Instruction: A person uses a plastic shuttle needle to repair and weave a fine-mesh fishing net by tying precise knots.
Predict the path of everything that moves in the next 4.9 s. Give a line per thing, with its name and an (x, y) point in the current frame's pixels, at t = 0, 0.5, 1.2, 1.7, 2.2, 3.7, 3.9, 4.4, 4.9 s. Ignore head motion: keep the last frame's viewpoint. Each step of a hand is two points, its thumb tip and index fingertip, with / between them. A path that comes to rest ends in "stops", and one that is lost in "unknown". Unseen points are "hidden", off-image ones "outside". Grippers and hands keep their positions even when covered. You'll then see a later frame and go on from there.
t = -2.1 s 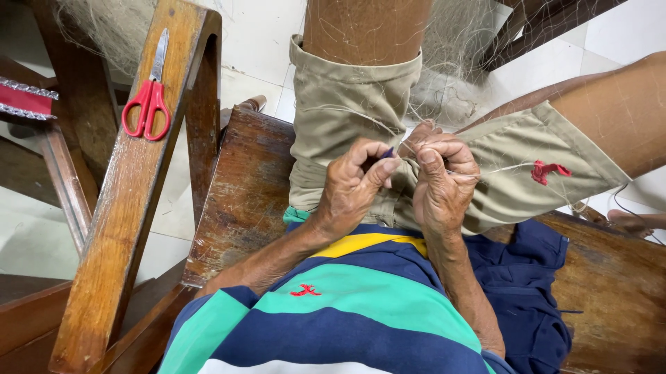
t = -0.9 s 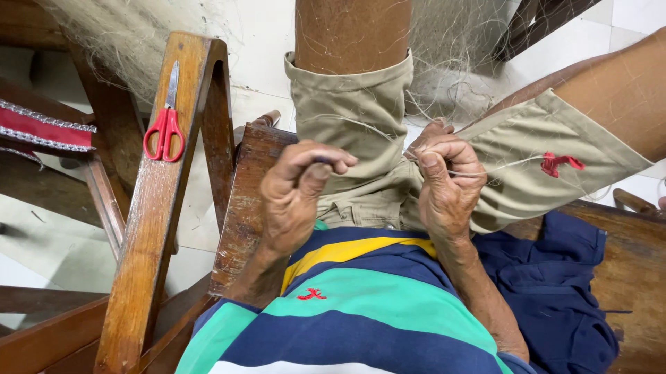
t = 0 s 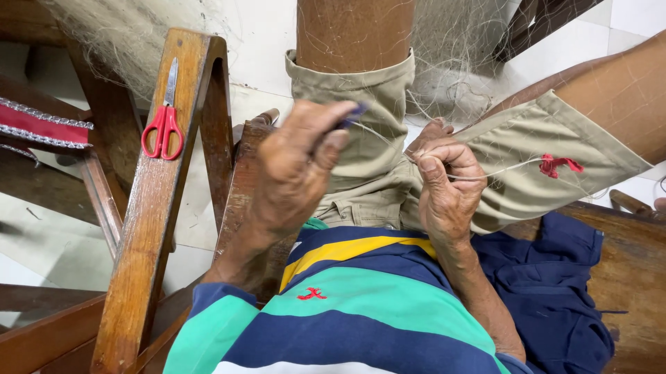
purple plastic netting needle: (343, 121) (365, 132) (417, 162) (409, 169) (451, 254) hidden hidden hidden hidden
fine-mesh fishing net with red-tagged edge cord: (443, 99) (443, 101) (445, 100) (445, 100) (444, 97) (437, 91) (435, 91) (429, 97) (432, 96)
left hand: (347, 134)/(350, 107) (389, 124)/(388, 139) (407, 138)/(409, 143) (418, 169)/(445, 175) (453, 266)/(472, 273) (497, 366)/(534, 369) (492, 372)/outside (529, 359)/(570, 363) (586, 347)/(624, 356)
right hand: (424, 155)/(427, 159) (423, 164)/(426, 166) (423, 166)/(428, 167) (418, 169)/(422, 169) (419, 164)/(417, 168) (414, 166)/(411, 159) (411, 166)/(412, 155) (405, 166)/(410, 157) (390, 154)/(408, 134)

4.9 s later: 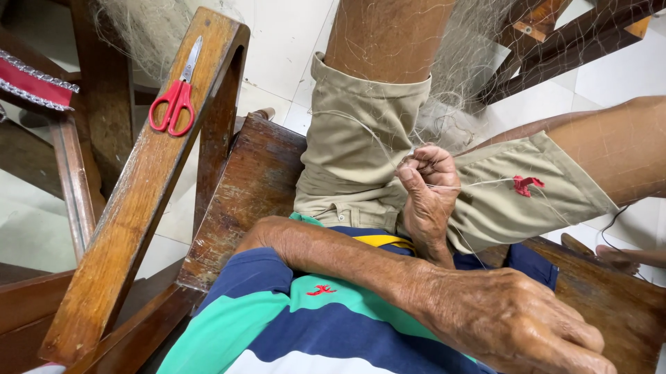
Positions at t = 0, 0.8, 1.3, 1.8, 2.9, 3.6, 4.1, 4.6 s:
fine-mesh fishing net with red-tagged edge cord: (450, 123) (449, 128) (449, 116) (452, 89) (439, 125) stops
right hand: (402, 169)/(421, 153) (396, 177)/(397, 172) (389, 175)/(393, 169) (387, 181)/(395, 182) (395, 173)/(400, 172) (413, 183)/(404, 171) (428, 162)/(417, 147) (427, 156)/(423, 155)

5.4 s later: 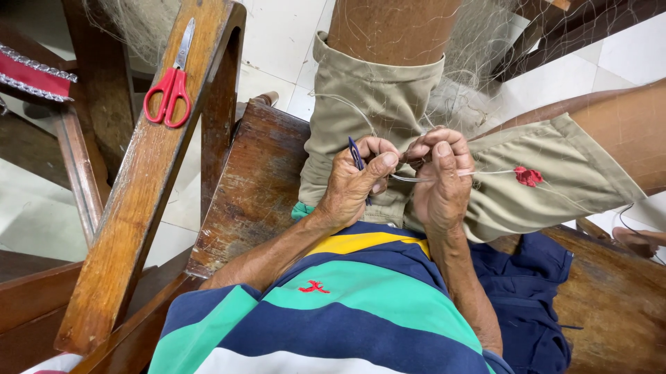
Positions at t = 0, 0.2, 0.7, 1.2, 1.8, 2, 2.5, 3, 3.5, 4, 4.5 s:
right hand: (444, 144)/(432, 138) (443, 142)/(431, 143) (429, 144)/(419, 142) (431, 146)/(419, 142) (438, 149)/(426, 145) (453, 154)/(428, 138) (455, 159)/(444, 149) (447, 230)/(451, 207) (424, 138)/(429, 140) (417, 133)/(419, 137) (432, 153)/(436, 155)

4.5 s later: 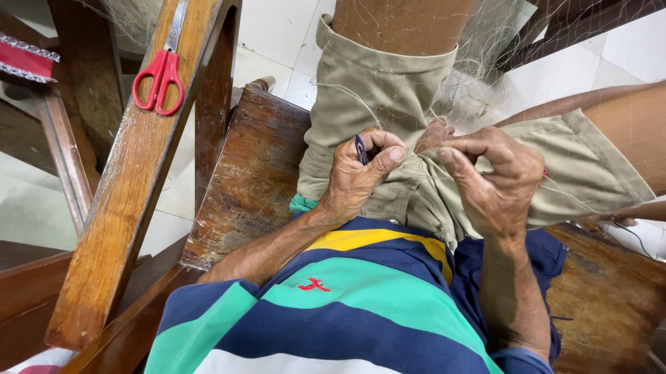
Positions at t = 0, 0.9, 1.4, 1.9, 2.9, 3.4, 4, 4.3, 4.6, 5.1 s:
purple plastic netting needle: (362, 154) (364, 153) (364, 153) (361, 153) (357, 156) (360, 155) (364, 151) (366, 148) (346, 143) (328, 131)
fine-mesh fishing net with red-tagged edge cord: (458, 93) (461, 97) (463, 97) (470, 96) (477, 101) (475, 103) (483, 101) (493, 101) (483, 99) (506, 108)
left hand: (401, 151)/(400, 150) (402, 148)/(401, 150) (402, 147)/(401, 144) (399, 150)/(401, 142) (390, 146)/(390, 141) (392, 146)/(394, 141) (393, 152)/(394, 151) (380, 158)/(392, 157) (371, 123)/(380, 135) (347, 108)/(347, 110)
right hand: (443, 147)/(447, 149) (461, 154)/(464, 162) (469, 158)/(474, 163) (484, 160)/(492, 158) (538, 190)/(536, 183) (542, 201)/(525, 199) (558, 213)/(539, 211) (588, 223)/(557, 223) (584, 205)/(549, 210) (584, 227)/(592, 210)

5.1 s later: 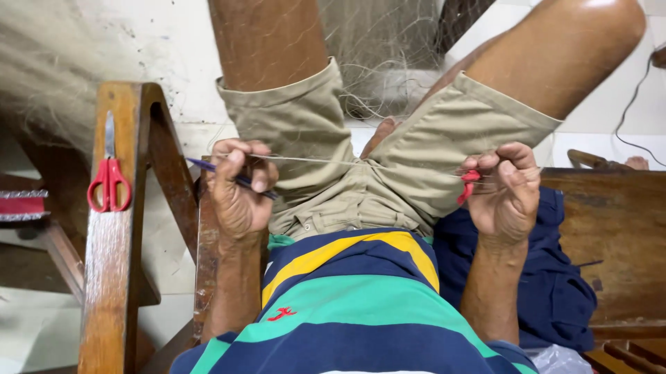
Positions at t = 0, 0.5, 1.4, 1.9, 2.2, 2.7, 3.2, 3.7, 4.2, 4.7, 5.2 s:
purple plastic netting needle: (233, 178) (227, 179) (135, 56) (169, 96) (186, 115) (209, 141) (211, 157) (198, 168) (245, 253) (344, 278) (314, 206)
fine-mesh fishing net with red-tagged edge cord: (375, 99) (369, 93) (375, 35) (377, 52) (377, 60) (378, 72) (377, 86) (371, 91) (362, 98) stops
left hand: (242, 153)/(242, 155) (233, 157)/(234, 153) (153, 12)/(161, 35) unknown
right hand: (504, 169)/(505, 151) (507, 168)/(522, 142) (655, 47)/(663, 25) unknown

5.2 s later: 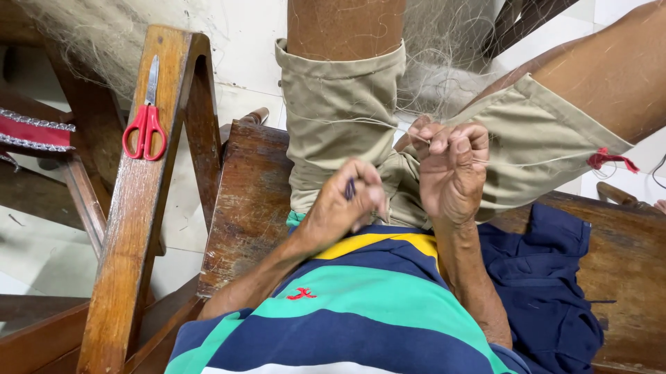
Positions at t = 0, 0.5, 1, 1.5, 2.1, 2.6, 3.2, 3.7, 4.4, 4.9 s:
purple plastic netting needle: (350, 191) (356, 150) (341, 154) (349, 153) (348, 154) (355, 149) (360, 185) (361, 177) (367, 153) (365, 153)
left hand: (379, 191)/(381, 178) (392, 139)/(399, 140) (371, 136)/(376, 143) (382, 144)/(384, 146) (384, 148)/(385, 148) (388, 144)/(391, 143) (393, 188)/(397, 191) (387, 173)/(397, 175) (399, 142)/(403, 142) (396, 147)/(401, 139)
right hand: (465, 138)/(459, 140) (462, 144)/(456, 144) (507, 134)/(494, 130) (495, 147)/(477, 127) (419, 158)/(408, 150) (455, 143)/(449, 144) (469, 146)/(461, 129) (489, 154)/(453, 130) (475, 162)/(442, 134) (476, 163)/(458, 138)

